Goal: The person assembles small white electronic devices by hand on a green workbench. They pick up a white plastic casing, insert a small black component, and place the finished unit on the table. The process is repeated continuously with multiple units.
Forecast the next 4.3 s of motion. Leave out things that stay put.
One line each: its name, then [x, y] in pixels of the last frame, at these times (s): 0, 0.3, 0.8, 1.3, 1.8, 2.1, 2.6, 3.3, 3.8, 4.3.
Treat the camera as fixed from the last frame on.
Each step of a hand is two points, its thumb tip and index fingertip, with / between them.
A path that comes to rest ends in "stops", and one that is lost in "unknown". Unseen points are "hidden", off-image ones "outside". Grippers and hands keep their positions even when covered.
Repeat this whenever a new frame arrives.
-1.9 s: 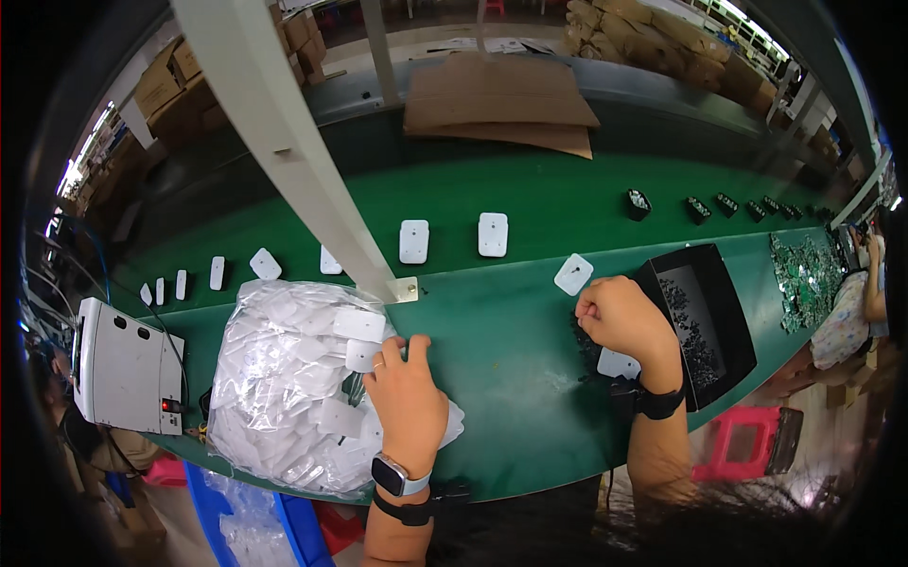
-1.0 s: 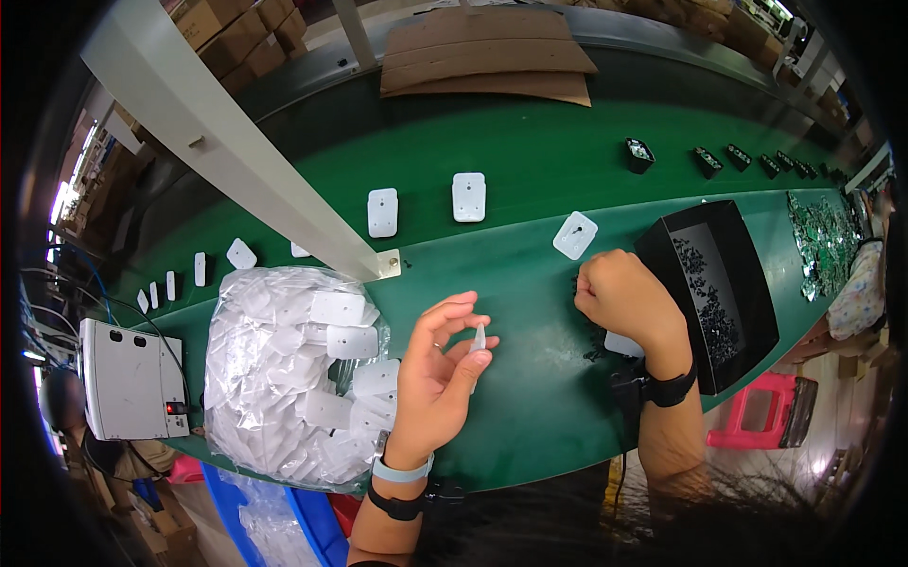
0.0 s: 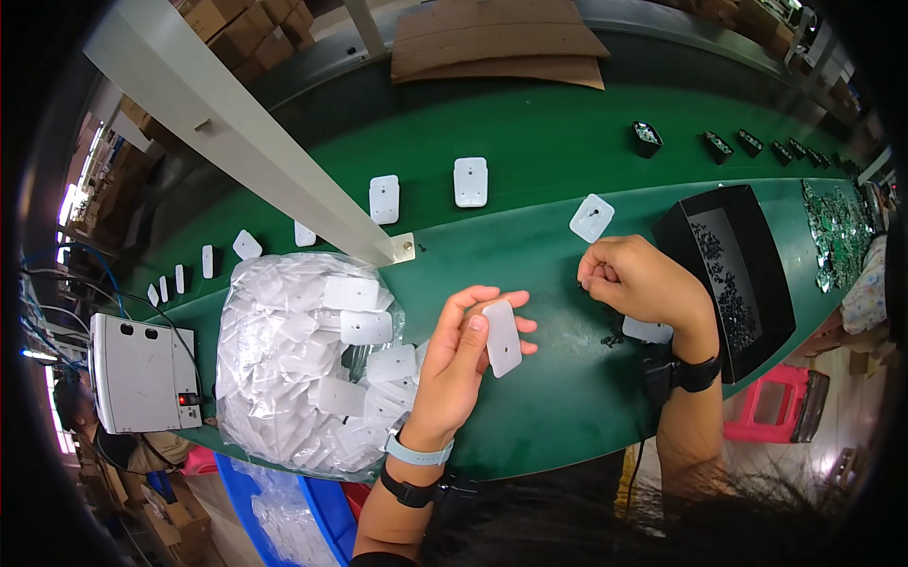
white plastic cover: [502, 337] [505, 337] [498, 322] [495, 306] [496, 306] [497, 310] [474, 314] [451, 302] [450, 297] [478, 295]
black housing with circuit board: [645, 137] [645, 137] [645, 137] [645, 137] [645, 137] [645, 137] [645, 137] [534, 173] [461, 248] [498, 343]
small black button: [560, 305] [551, 315] [534, 333] [516, 320] [506, 302] [501, 309] [487, 305] [464, 286] [465, 281] [485, 285]
left hand: [481, 311]/[498, 290] [484, 312]/[503, 291] [470, 310]/[482, 288] [477, 313]/[487, 309] [504, 331]/[502, 296] [495, 327]/[498, 300] [481, 309]/[488, 300] [455, 296]/[465, 277] [431, 294]/[460, 279] [457, 310]/[475, 275]
right hand: [595, 284]/[595, 284] [591, 288]/[590, 288] [544, 331]/[549, 323] [527, 317]/[539, 307] [521, 305]/[531, 293] [515, 301]/[522, 277] [566, 175]/[588, 139] [560, 174]/[559, 171] [547, 208]/[537, 194] [520, 303]/[510, 270]

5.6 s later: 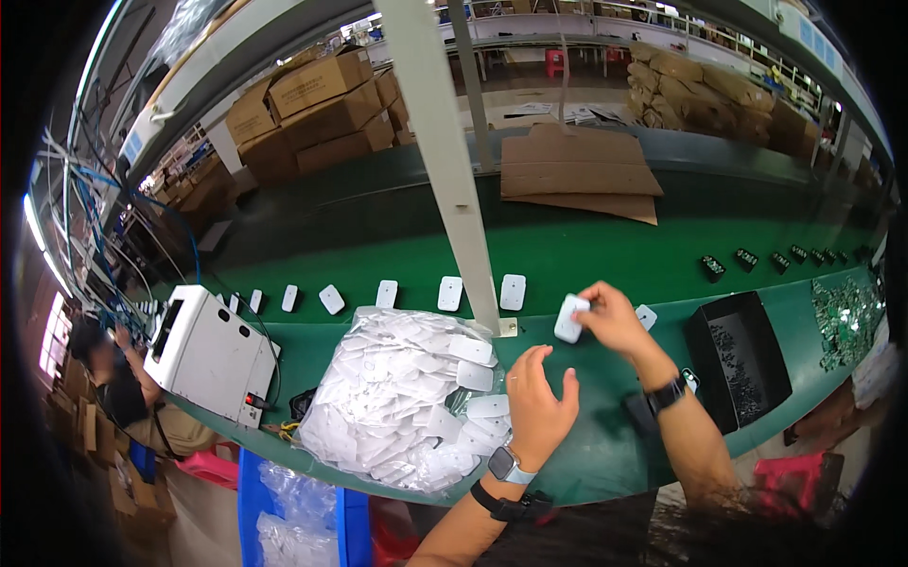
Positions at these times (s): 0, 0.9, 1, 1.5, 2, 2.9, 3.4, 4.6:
white plastic cover: [570, 318] [556, 286] stops
white plastic cover: [474, 376] [474, 376] [474, 376] [476, 375] [479, 374] [516, 363] [529, 384] [567, 367]
left hand: [566, 372]/[549, 350] [526, 385]/[511, 356] [523, 385]/[512, 359] [511, 386]/[511, 356] [509, 381]/[507, 355] [518, 365]/[520, 355] [529, 368]/[528, 357] [580, 368]/[583, 357]
right hand: [573, 317]/[579, 301] [652, 336]/[649, 339] [656, 363]/[652, 365] [648, 378]/[647, 379] [651, 376]/[651, 377] [618, 382]/[611, 378] [606, 378]/[598, 371] [592, 365]/[595, 361]

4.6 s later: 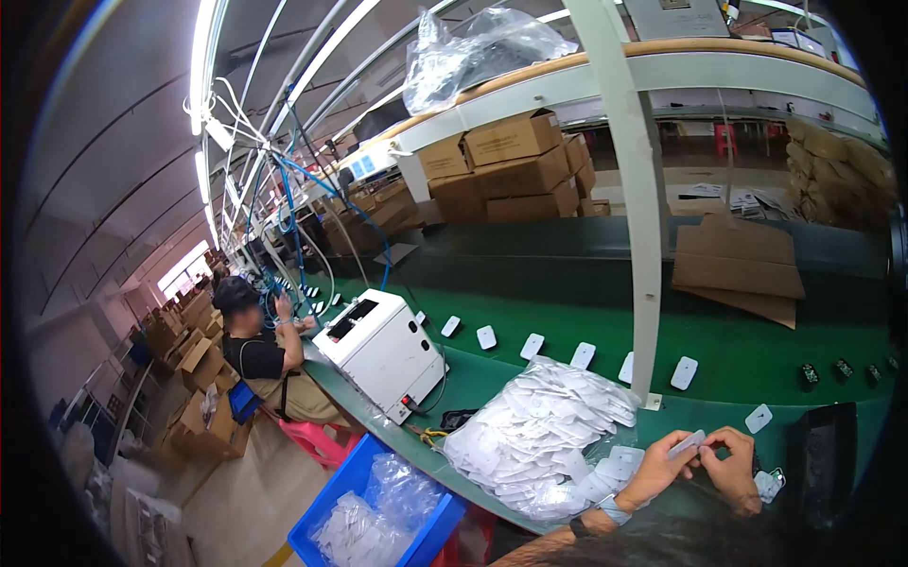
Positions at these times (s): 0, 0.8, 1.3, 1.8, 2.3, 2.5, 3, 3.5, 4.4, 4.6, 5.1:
black housing with circuit board: [809, 376] [809, 376] [809, 376] [809, 376] [809, 376] [809, 376] [809, 376] [778, 409] [715, 460] [719, 469] [716, 460]
left hand: [695, 449]/[700, 440] [688, 453]/[694, 437] [685, 456]/[680, 426] [682, 462]/[684, 432] [679, 459]/[681, 437] [683, 447]/[684, 438] [679, 448]/[682, 442] [680, 439]/[684, 432] [674, 446]/[682, 431] [678, 453]/[682, 438] [683, 464]/[685, 446]
right hand: [705, 447]/[708, 444] [706, 447]/[709, 443] [698, 451]/[706, 441] [695, 455]/[703, 445] [691, 457]/[699, 448] [691, 450]/[698, 432] [687, 451]/[690, 443] [782, 368]/[793, 354] [720, 453]/[716, 449] [710, 463]/[713, 461] [698, 462]/[704, 458]

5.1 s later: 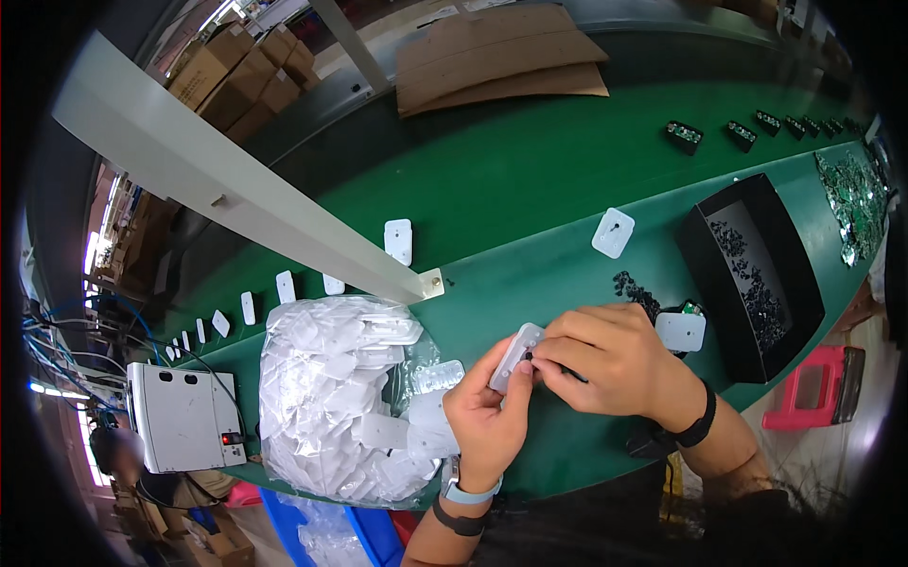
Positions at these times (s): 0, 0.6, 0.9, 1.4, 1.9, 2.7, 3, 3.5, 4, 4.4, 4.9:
white plastic cover: [516, 357] [516, 351] [518, 352] [501, 356] [504, 340] [533, 335] [540, 338] [542, 335] [519, 331] [532, 234] [528, 192]
black housing with circuit board: [573, 369] [569, 359] [571, 356] [566, 354] [579, 322] [573, 332] [567, 339] [566, 345] [541, 327] [547, 233] hidden
small black button: [528, 354] [529, 350] [524, 346] [516, 340] [508, 335] [538, 327] hidden hidden hidden hidden hidden
left hand: [527, 364]/[515, 334] [527, 366]/[514, 330] [526, 365]/[520, 331] [503, 359]/[509, 340] [485, 347]/[508, 328] [517, 356]/[524, 319] [532, 363]/[538, 330] [537, 368]/[543, 338] [534, 361]/[520, 336] [554, 345]/[511, 314] [534, 342]/[524, 321]
right hand: [547, 361]/[554, 355] [545, 350]/[555, 346] [546, 354]/[554, 343] [529, 357]/[535, 323] [551, 294]/[567, 282] [577, 330]/[544, 263] [565, 339]/[535, 273] [565, 346]/[536, 273] [532, 353]/[532, 301] [532, 234]/[520, 211] [532, 193]/[529, 162]

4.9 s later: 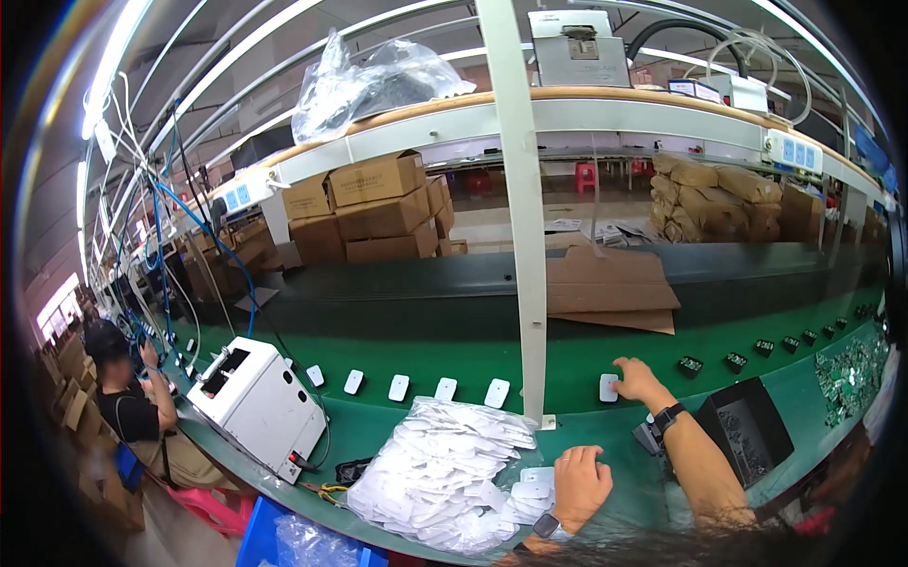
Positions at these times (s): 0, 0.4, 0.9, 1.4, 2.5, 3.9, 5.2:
left hand: [600, 464]/[598, 451] [576, 471]/[570, 451] [588, 458]/[582, 443] [592, 464]/[586, 449] [584, 464]/[582, 453] [587, 465]/[581, 453] [577, 476]/[575, 452]
right hand: [612, 387]/[614, 368] [697, 379]/[727, 325] [815, 390]/[829, 364] [820, 411]/[830, 399] [679, 520]/[659, 527] outside [658, 446]/[662, 446]

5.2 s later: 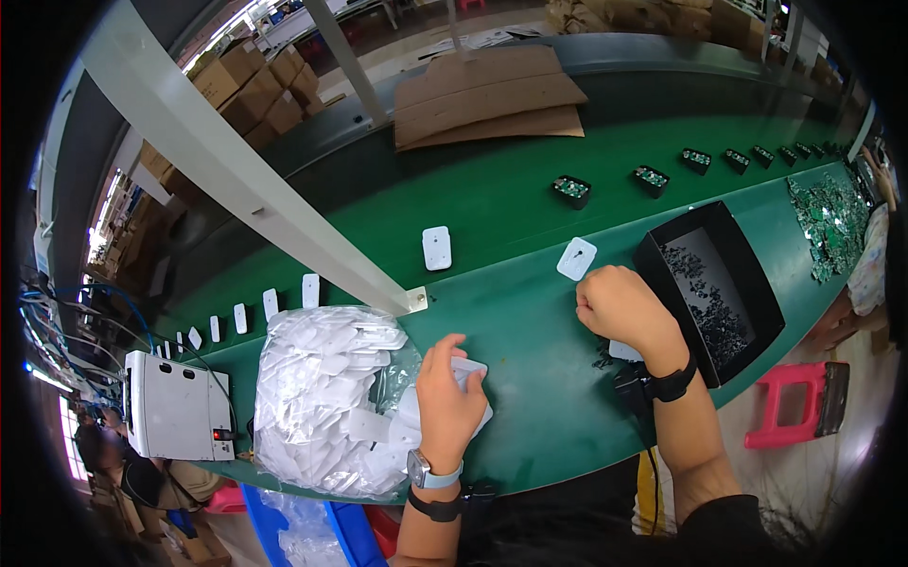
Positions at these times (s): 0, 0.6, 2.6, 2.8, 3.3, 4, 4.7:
black housing with circuit board: [570, 190] [570, 190] [570, 190] [570, 190] [570, 190] [519, 307] [526, 336]
white plastic cover: [468, 373] [467, 348] [509, 364] [502, 359] [494, 356] [472, 335] [496, 338]
white plastic cover: [465, 369] [499, 325] stops
small black button: hidden [580, 297] [514, 360] [508, 362] [500, 353] [477, 330] [502, 329]
left hand: [479, 371]/[463, 341] [470, 349]/[450, 333] [491, 362]/[510, 350] [499, 362]/[506, 349] [496, 354]/[500, 348] [462, 341]/[479, 329] [478, 359]/[492, 332]
right hand: [590, 306]/[596, 306] [592, 308]/[600, 305] [520, 356]/[517, 335] [517, 364]/[517, 350] [515, 327]/[517, 304] [551, 292]/[542, 266] [521, 337]/[523, 313]

